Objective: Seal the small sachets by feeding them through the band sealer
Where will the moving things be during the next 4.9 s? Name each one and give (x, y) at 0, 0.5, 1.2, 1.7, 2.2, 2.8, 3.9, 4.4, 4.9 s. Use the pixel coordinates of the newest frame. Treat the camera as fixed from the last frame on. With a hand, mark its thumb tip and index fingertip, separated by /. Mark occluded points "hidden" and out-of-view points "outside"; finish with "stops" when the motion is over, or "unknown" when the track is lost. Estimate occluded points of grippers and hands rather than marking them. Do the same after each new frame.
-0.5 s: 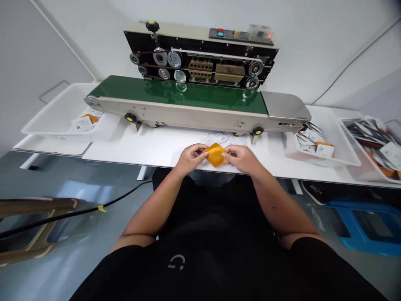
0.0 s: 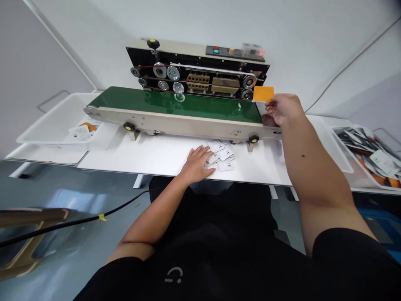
orange sachet: (263, 94) (240, 93) (240, 93) (240, 93) (240, 93) (240, 93) hidden hidden hidden
white sachet: hidden hidden (208, 161) (224, 129) (242, 93) stops
white sachet: hidden hidden hidden hidden hidden (207, 152) (246, 94) stops
white sachet: hidden hidden hidden hidden hidden hidden (206, 155) (212, 158) (222, 128)
left hand: (213, 170)/(214, 155) (206, 162)/(211, 157) (203, 158)/(201, 159) (215, 169)/(214, 151) (207, 162)/(212, 154) (201, 152)/(200, 153) (199, 152)/(200, 152) (203, 156)/(202, 154) (202, 155)/(202, 152)

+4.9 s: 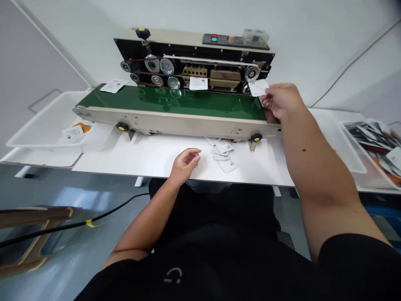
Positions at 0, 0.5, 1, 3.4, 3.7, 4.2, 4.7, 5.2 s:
white sachet: (221, 127) (234, 88) (234, 88) (234, 88) hidden hidden hidden hidden
white sachet: hidden hidden hidden hidden hidden (214, 148) (257, 89) (240, 88)
left hand: (200, 157)/(200, 153) (213, 160)/(213, 148) (217, 160)/(216, 143) (206, 147)/(206, 137) (205, 143)/(206, 145) (209, 149)/(210, 141) (212, 157)/(216, 149) (202, 143)/(203, 147)

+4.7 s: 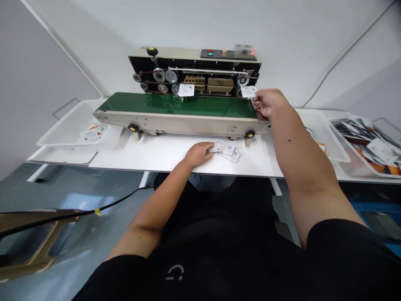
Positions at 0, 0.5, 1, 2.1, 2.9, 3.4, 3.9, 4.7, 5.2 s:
white sachet: (249, 92) (232, 91) (232, 91) (232, 91) (232, 91) (232, 91) hidden hidden hidden
white sachet: hidden (209, 140) (257, 93) (213, 91) (213, 91) (213, 91) (213, 91) (213, 91) hidden
white sachet: hidden hidden hidden (220, 146) (214, 141) (253, 95) (241, 91) stops
white sachet: hidden hidden hidden hidden hidden (230, 153) (230, 153) (231, 157) (252, 88)
left hand: (211, 153)/(215, 145) (202, 139)/(203, 143) (219, 159)/(221, 146) (214, 148)/(210, 150) (210, 144)/(207, 148) (215, 150)/(213, 145) (214, 149)/(213, 147) stops
right hand: (255, 87)/(254, 95) (220, 142)/(218, 137) (263, 97)/(261, 93) (225, 145)/(225, 146) (217, 144)/(218, 140) (250, 93)/(260, 90) (261, 93)/(262, 89) (238, 157)/(233, 152) (263, 91)/(257, 90)

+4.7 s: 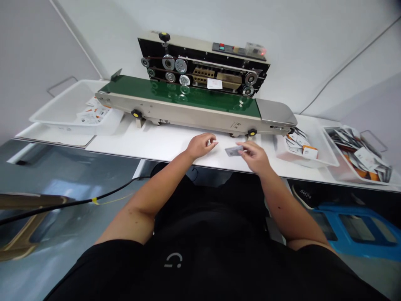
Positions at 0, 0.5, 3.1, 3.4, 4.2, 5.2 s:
white sachet: (234, 150) (260, 87) (159, 66) (159, 66) hidden hidden
bunch of orange and white sachets: hidden hidden (355, 105) (341, 101) (214, 149) hidden
orange sachet: hidden hidden hidden hidden (214, 139) (228, 132)
left hand: (216, 143)/(214, 143) (213, 142)/(214, 144) (212, 144)/(211, 147) (212, 142)/(211, 145) (210, 137)/(212, 137) (217, 146)/(221, 140)
right hand: (239, 152)/(234, 147) (268, 92)/(262, 90) (344, 115)/(356, 105) (314, 120)/(334, 108) (213, 159)/(216, 138) (224, 139)/(223, 139)

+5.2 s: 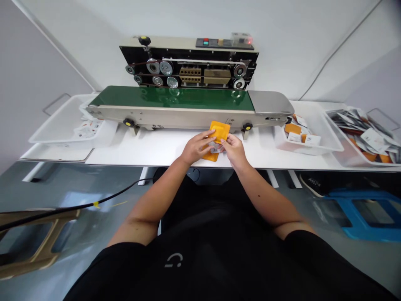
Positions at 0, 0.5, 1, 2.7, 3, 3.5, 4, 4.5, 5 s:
orange sachet: (219, 131) (246, 84) (148, 77) (148, 77) (148, 77) (148, 77) (148, 77) hidden hidden
orange sachet: (211, 156) (211, 156) (211, 156) (232, 106) (251, 82) (223, 83) stops
white sachet: hidden hidden hidden hidden hidden hidden (207, 148) (207, 141) (245, 87)
left hand: (212, 146)/(215, 139) (216, 157)/(217, 147) (214, 167)/(219, 150) (204, 147)/(203, 142) (205, 148)/(204, 143) (211, 158)/(212, 147) (201, 145)/(201, 147) (205, 150)/(202, 149) (209, 154)/(208, 141)
right hand: (218, 138)/(218, 137) (266, 88)/(260, 91) unknown

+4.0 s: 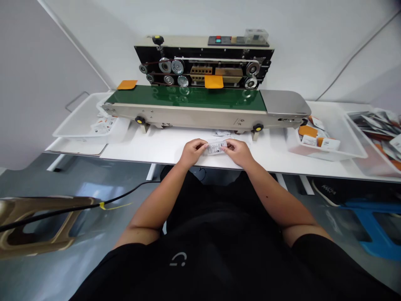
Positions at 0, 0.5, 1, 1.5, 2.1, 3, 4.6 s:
white sachet: (215, 148) (215, 141) (258, 86) (247, 83) stops
white sachet: hidden hidden hidden hidden (235, 113) (234, 81) (234, 81)
white sachet: hidden hidden hidden hidden hidden (223, 144) (245, 81)
left hand: (209, 144)/(209, 147) (213, 150)/(209, 148) (217, 154)/(216, 140) (215, 151)/(216, 146) (208, 143)/(207, 144) (223, 152)/(224, 138) (219, 141)/(221, 133)
right hand: (221, 147)/(221, 147) (221, 139)/(224, 139) (261, 96)/(260, 92) unknown

